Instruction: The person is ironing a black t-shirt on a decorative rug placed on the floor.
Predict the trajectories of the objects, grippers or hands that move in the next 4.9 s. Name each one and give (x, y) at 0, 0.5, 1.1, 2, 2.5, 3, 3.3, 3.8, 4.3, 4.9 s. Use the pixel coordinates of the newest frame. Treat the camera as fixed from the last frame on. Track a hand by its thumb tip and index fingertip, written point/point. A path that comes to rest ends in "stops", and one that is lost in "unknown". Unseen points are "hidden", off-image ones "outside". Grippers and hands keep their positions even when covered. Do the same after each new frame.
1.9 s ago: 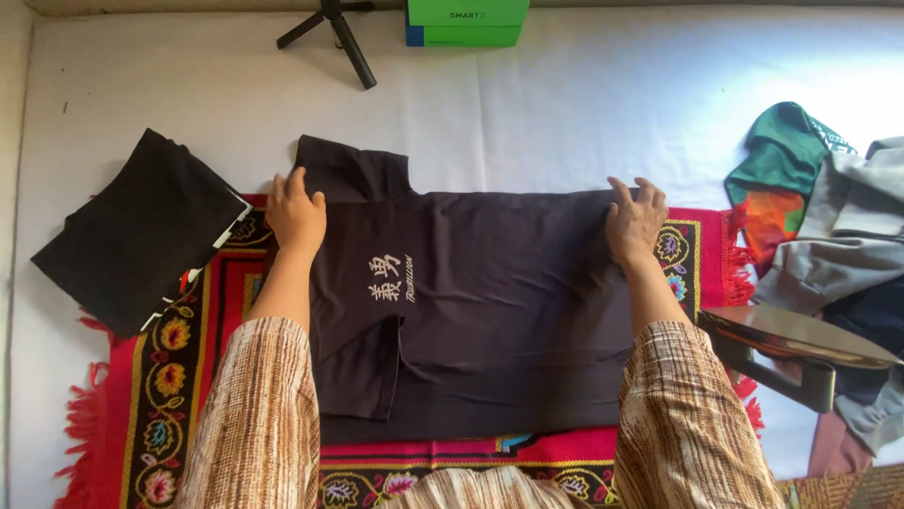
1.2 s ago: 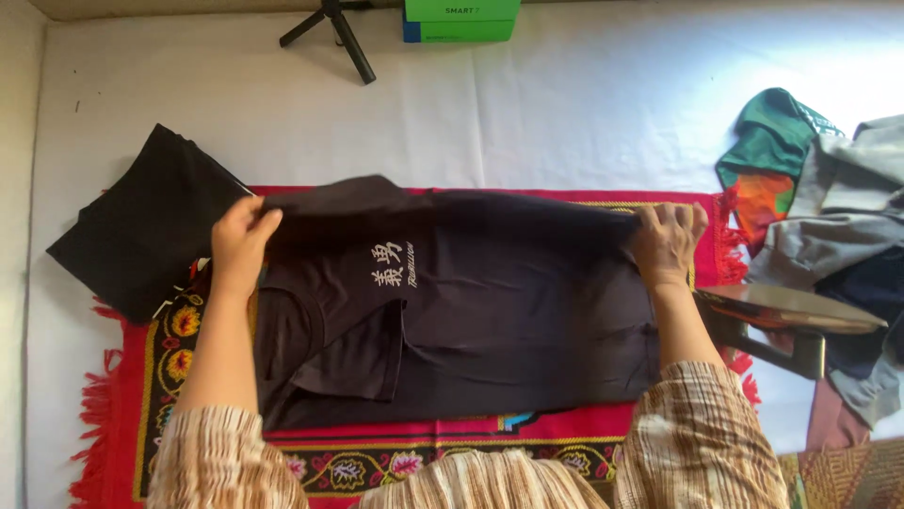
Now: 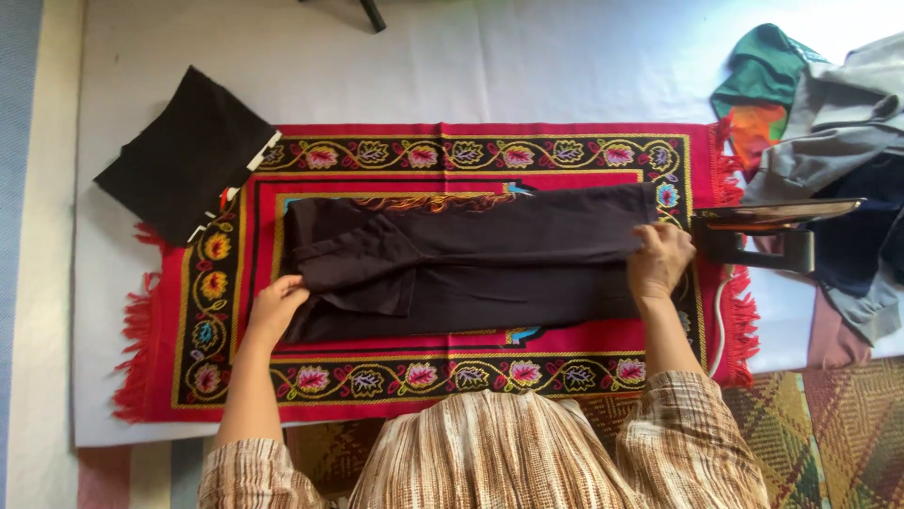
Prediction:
left hand: (306, 292)/(304, 278) (313, 270)/(303, 261) (312, 295)/(298, 275) (370, 238)/(355, 209) (377, 226)/(358, 196) (401, 235)/(386, 204) (401, 236)/(386, 205) (482, 273)/(490, 255) (482, 268)/(488, 270) (463, 267)/(452, 226)
right hand: (640, 244)/(631, 236) (395, 241)/(395, 230) (402, 283)/(404, 258) (495, 230)/(508, 201) (575, 215)/(596, 184) (620, 188)/(630, 183) (627, 188)/(635, 184) (654, 272)/(650, 252) (662, 268)/(662, 258) (585, 222)/(601, 190)

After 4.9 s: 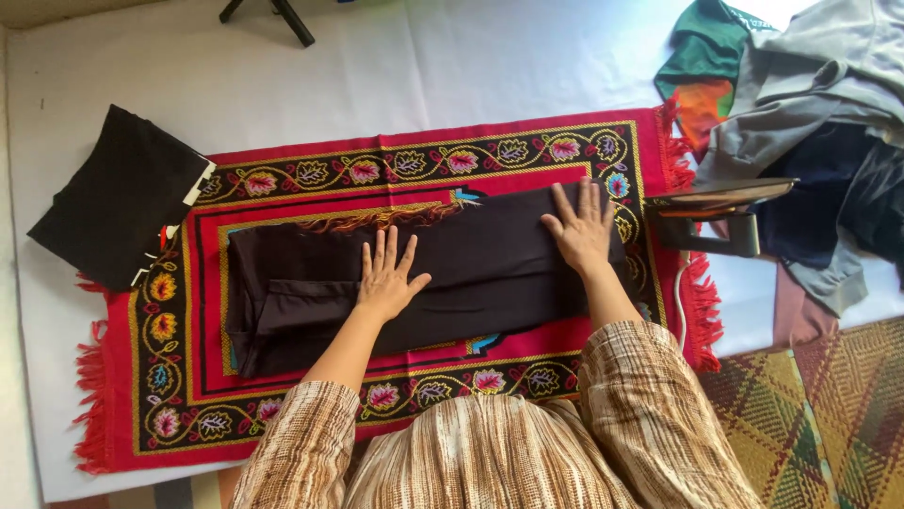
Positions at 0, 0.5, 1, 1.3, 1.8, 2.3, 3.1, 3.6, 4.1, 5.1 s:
clothes iron: (715, 212) (715, 212) (710, 209) (700, 187) (508, 208) (407, 241) (513, 227) (566, 216) (577, 230) (415, 263)
left hand: (428, 275)/(413, 234) (428, 274)/(414, 233) (425, 264)/(412, 228) (370, 250)/(345, 222) (339, 270)/(304, 243) (333, 271)/(301, 246) (331, 271)/(300, 245) (332, 272)/(301, 246) (331, 271)/(299, 246) (339, 276)/(297, 241)
right hand: (544, 216)/(556, 182) (555, 215)/(573, 183) (694, 230)/(740, 231) (710, 191)/(731, 193) (512, 200)/(533, 180) (398, 247)/(395, 215) (503, 222)/(512, 194) (560, 201)/(582, 186) (575, 213)/(596, 198) (421, 256)/(416, 217)

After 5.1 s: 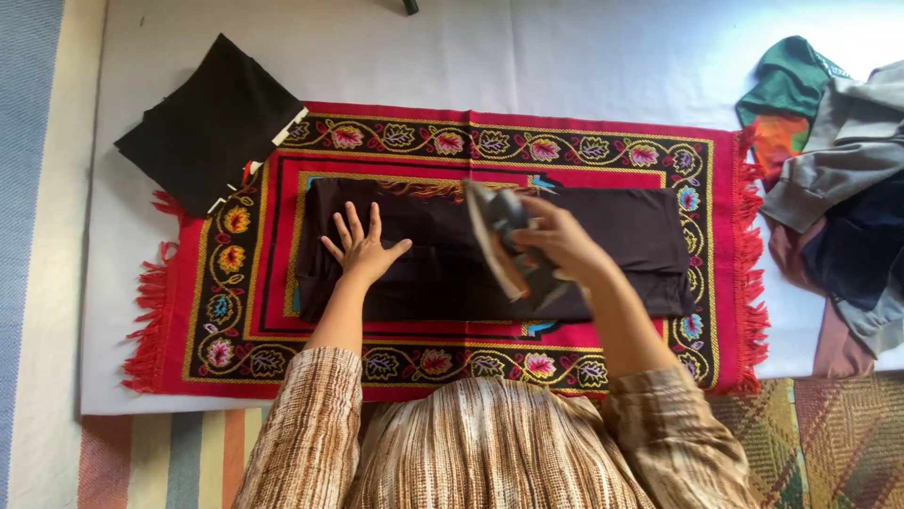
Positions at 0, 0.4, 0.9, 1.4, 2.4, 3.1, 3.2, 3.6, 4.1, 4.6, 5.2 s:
clothes iron: (511, 243) (470, 247) (517, 250) (564, 253) (573, 256) (570, 256) (588, 254) (597, 241) (623, 228) (577, 234) (594, 253)
left hand: (411, 244)/(374, 202) (411, 245)/(374, 203) (409, 244)/(373, 203) (410, 244)/(373, 203) (511, 257)/(488, 211) (510, 264)/(486, 210) (510, 263)/(486, 211) (504, 256)/(485, 210) stops
right hand: (514, 237)/(511, 198) (464, 237)/(466, 201) (515, 241)/(522, 205) (567, 238)/(579, 205) (578, 244)/(583, 213) (573, 243)/(583, 219) (595, 235)/(606, 222) (617, 214)/(610, 217) (653, 201)/(649, 207) (600, 209)/(601, 213) (609, 236)/(610, 237)

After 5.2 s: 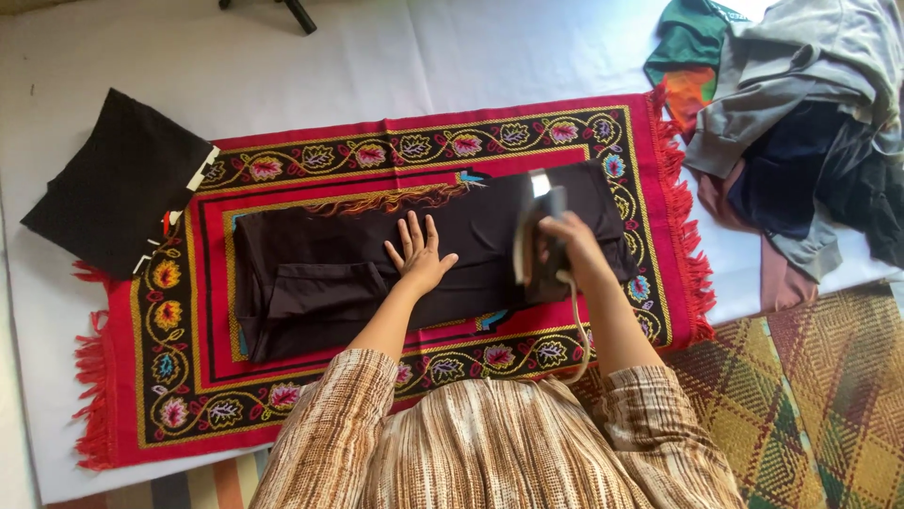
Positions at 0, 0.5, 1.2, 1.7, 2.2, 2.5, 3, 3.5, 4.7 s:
clothes iron: (541, 238) (504, 258) (574, 231) (574, 228) (590, 224) (591, 227) (610, 221) (619, 219) (629, 227)
right hand: (552, 219)/(553, 219) (501, 251)/(503, 238) (575, 211)/(578, 208) (573, 205)/(575, 200) (593, 200)/(595, 191) (594, 208)/(599, 195) (612, 197)/(618, 183) (618, 196)/(623, 183) (625, 212)/(629, 195)

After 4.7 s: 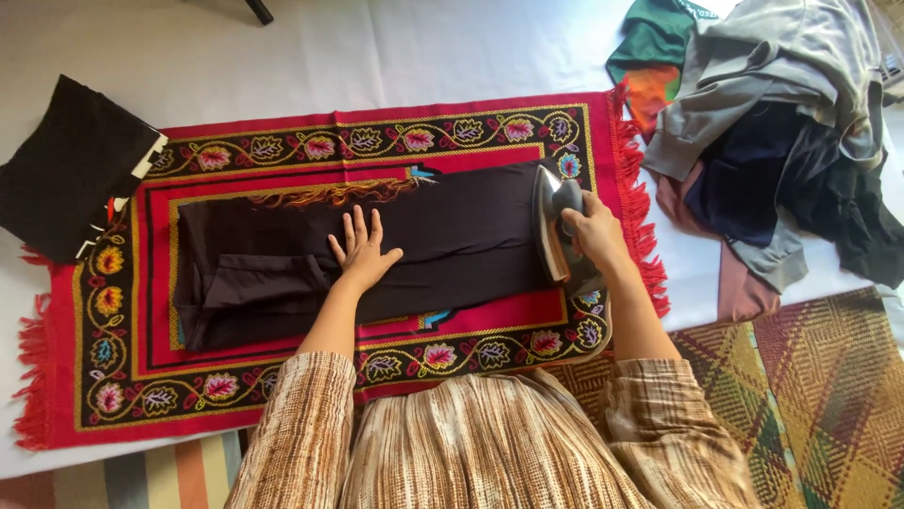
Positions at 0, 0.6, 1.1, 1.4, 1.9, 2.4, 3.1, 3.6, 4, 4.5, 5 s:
black printed t-shirt: (381, 256) (380, 257) (381, 255) (382, 255) (381, 253) (381, 253) (394, 251) (318, 263) stops
clothes iron: (565, 229) (609, 240) (666, 159) (673, 197) (667, 213) (667, 221) stops
left hand: (402, 253)/(375, 209) (403, 252)/(376, 207) (404, 252)/(378, 208) (404, 252)/(378, 208) (405, 251)/(380, 207) (408, 252)/(392, 213) (349, 248)/(355, 235) (208, 255)/(266, 243) (248, 267)/(267, 262) (239, 286)/(228, 270) (225, 292)/(205, 304)
right hand: (565, 213)/(572, 197) (616, 232)/(620, 226) (659, 187)/(679, 169) (656, 228)/(672, 221) (646, 242)/(667, 230) (586, 241)/(605, 236) (541, 212)/(547, 204) (359, 221)/(370, 193) (307, 230)/(301, 219) (401, 189)/(390, 179) (403, 191)/(399, 180)

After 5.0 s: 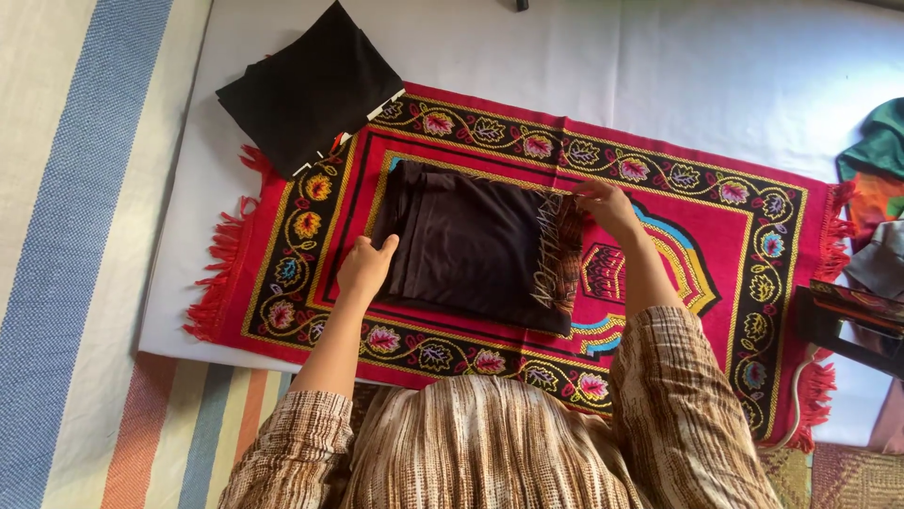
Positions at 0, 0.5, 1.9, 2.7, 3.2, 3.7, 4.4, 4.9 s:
black printed t-shirt: (480, 246) (478, 247) (591, 198) (581, 199) (574, 229) (570, 240) stops
left hand: (394, 238)/(365, 241) (416, 256)/(367, 240) (530, 151)/(531, 143) (514, 287)/(508, 289) (491, 307)/(488, 305) (514, 202)/(510, 183) (524, 174)/(515, 169) (513, 159)/(506, 153)
right hand: (579, 201)/(577, 188) (570, 202)/(574, 196) (661, 288)/(665, 279) (663, 289)/(656, 293) (644, 320)/(639, 325) (637, 217)/(636, 213) (637, 185)/(644, 171) (645, 164)/(653, 162)

